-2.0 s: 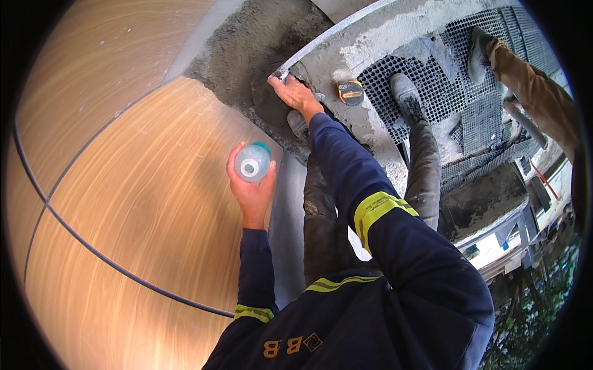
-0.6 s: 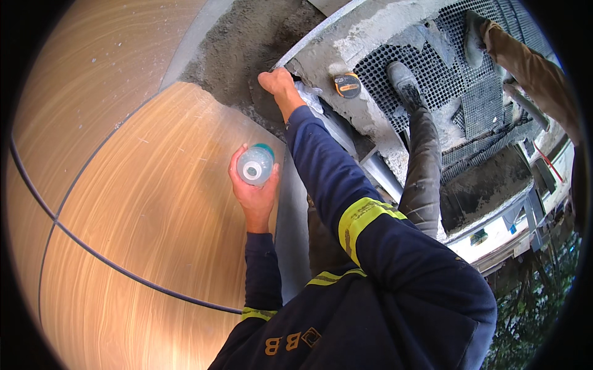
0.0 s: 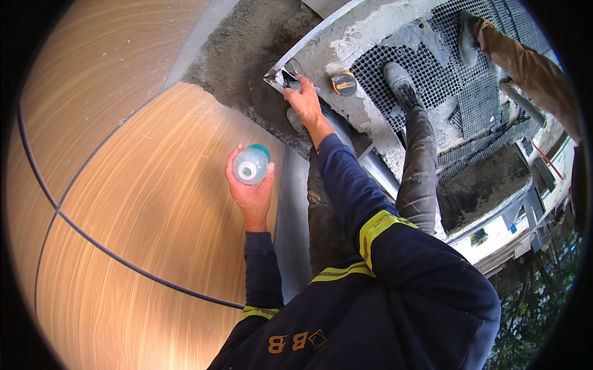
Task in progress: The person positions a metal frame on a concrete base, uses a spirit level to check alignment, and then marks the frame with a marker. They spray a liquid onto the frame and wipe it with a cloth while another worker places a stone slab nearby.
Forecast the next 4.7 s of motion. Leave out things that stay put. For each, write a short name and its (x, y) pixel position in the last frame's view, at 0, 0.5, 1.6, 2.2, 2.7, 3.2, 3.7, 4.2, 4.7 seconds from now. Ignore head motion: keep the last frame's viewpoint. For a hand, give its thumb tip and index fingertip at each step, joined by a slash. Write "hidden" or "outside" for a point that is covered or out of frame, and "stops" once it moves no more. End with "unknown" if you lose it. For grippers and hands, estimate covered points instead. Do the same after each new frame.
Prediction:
small white cloth wad: (293, 85) (287, 75) (281, 78) (289, 77) (282, 76) (274, 80) (292, 77) (284, 76) (284, 78)
right hand: (283, 93)/(295, 74) (278, 88)/(289, 78) (281, 83)/(286, 78) (285, 83)/(294, 75) (275, 81)/(285, 73) (273, 85)/(281, 77) (287, 85)/(293, 78) (280, 83)/(289, 77) (282, 85)/(288, 79)

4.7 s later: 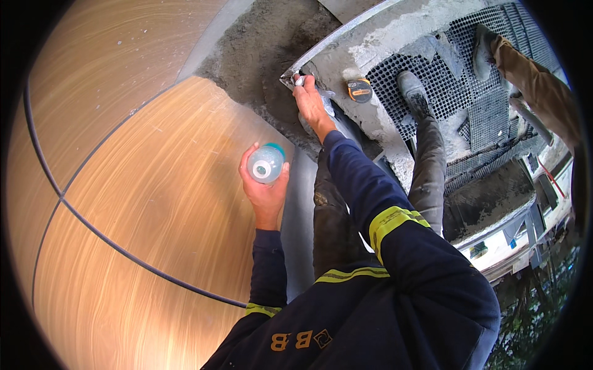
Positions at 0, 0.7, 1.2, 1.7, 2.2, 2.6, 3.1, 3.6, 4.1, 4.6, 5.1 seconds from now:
clear plastic bottle with teal base: (266, 163) (263, 164) (263, 162) (263, 164) (264, 172) (264, 174) (223, 217) (187, 311) (428, 321) hidden hidden
small white cloth wad: (299, 80) (297, 73) (304, 69) (294, 82) (295, 85) (301, 84) (380, 133) (473, 316) (532, 300) hidden (554, 232)
left hand: (286, 166)/(252, 148) (284, 167)/(250, 149) (284, 165)/(250, 148) (284, 166)/(250, 149) (284, 172)/(249, 157) (285, 175)/(248, 162) (252, 215)/(197, 205) (234, 313)/(145, 306) (429, 309)/(465, 328) unknown
right hand: (297, 87)/(303, 81) (296, 79)/(299, 76) (302, 74)/(302, 74) (297, 85)/(301, 80) (296, 91)/(299, 80) (294, 92)/(303, 83) (375, 165)/(376, 130) (462, 328)/(469, 307) (524, 311)/(530, 299) (573, 212)/(576, 189) (551, 238)/(551, 228)

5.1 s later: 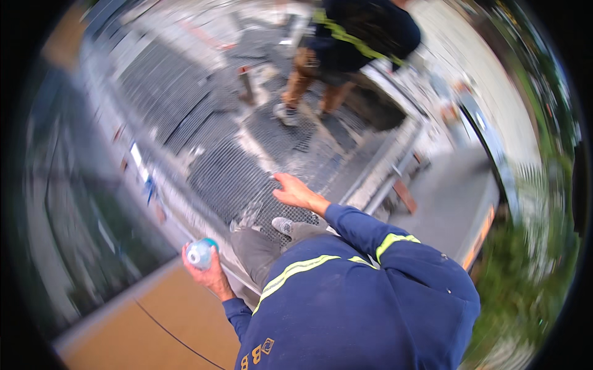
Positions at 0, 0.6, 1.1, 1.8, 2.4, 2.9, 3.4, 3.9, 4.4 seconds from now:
clear plastic bottle with teal base: (201, 253) (214, 117) (261, 70) (343, 101) (350, 96) (360, 103) (381, 133) (384, 136) (380, 127)
small white cloth wad: (273, 175) (349, 169) (353, 201) hidden hidden hidden hidden hidden hidden
left hand: (214, 249)/(187, 247) (225, 123)/(211, 101) (270, 78)/(264, 58) (346, 108)/(346, 92) (350, 103)/(354, 89) (358, 109)/(366, 98) (378, 137)/(390, 131) (380, 141)/(393, 135) (378, 135)/(391, 129)
right hand: (276, 192)/(275, 176) (339, 171)/(350, 169) (347, 197)/(355, 205) (394, 143)/(404, 145) (377, 157)/(385, 158) (363, 184)/(370, 195) (356, 200)/(356, 206) (351, 188)/(354, 198) (339, 219)/(341, 230)

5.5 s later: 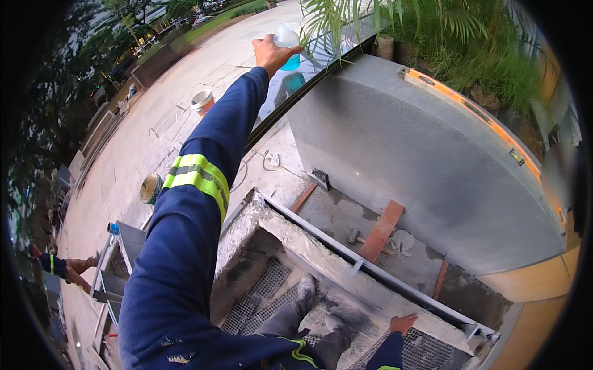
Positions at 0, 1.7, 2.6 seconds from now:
left hand: (306, 46)/(276, 37) outside/(162, 369) (125, 300)/(121, 296)
right hand: (398, 318)/(417, 314) (190, 266)/(192, 252) (157, 201)/(162, 195)

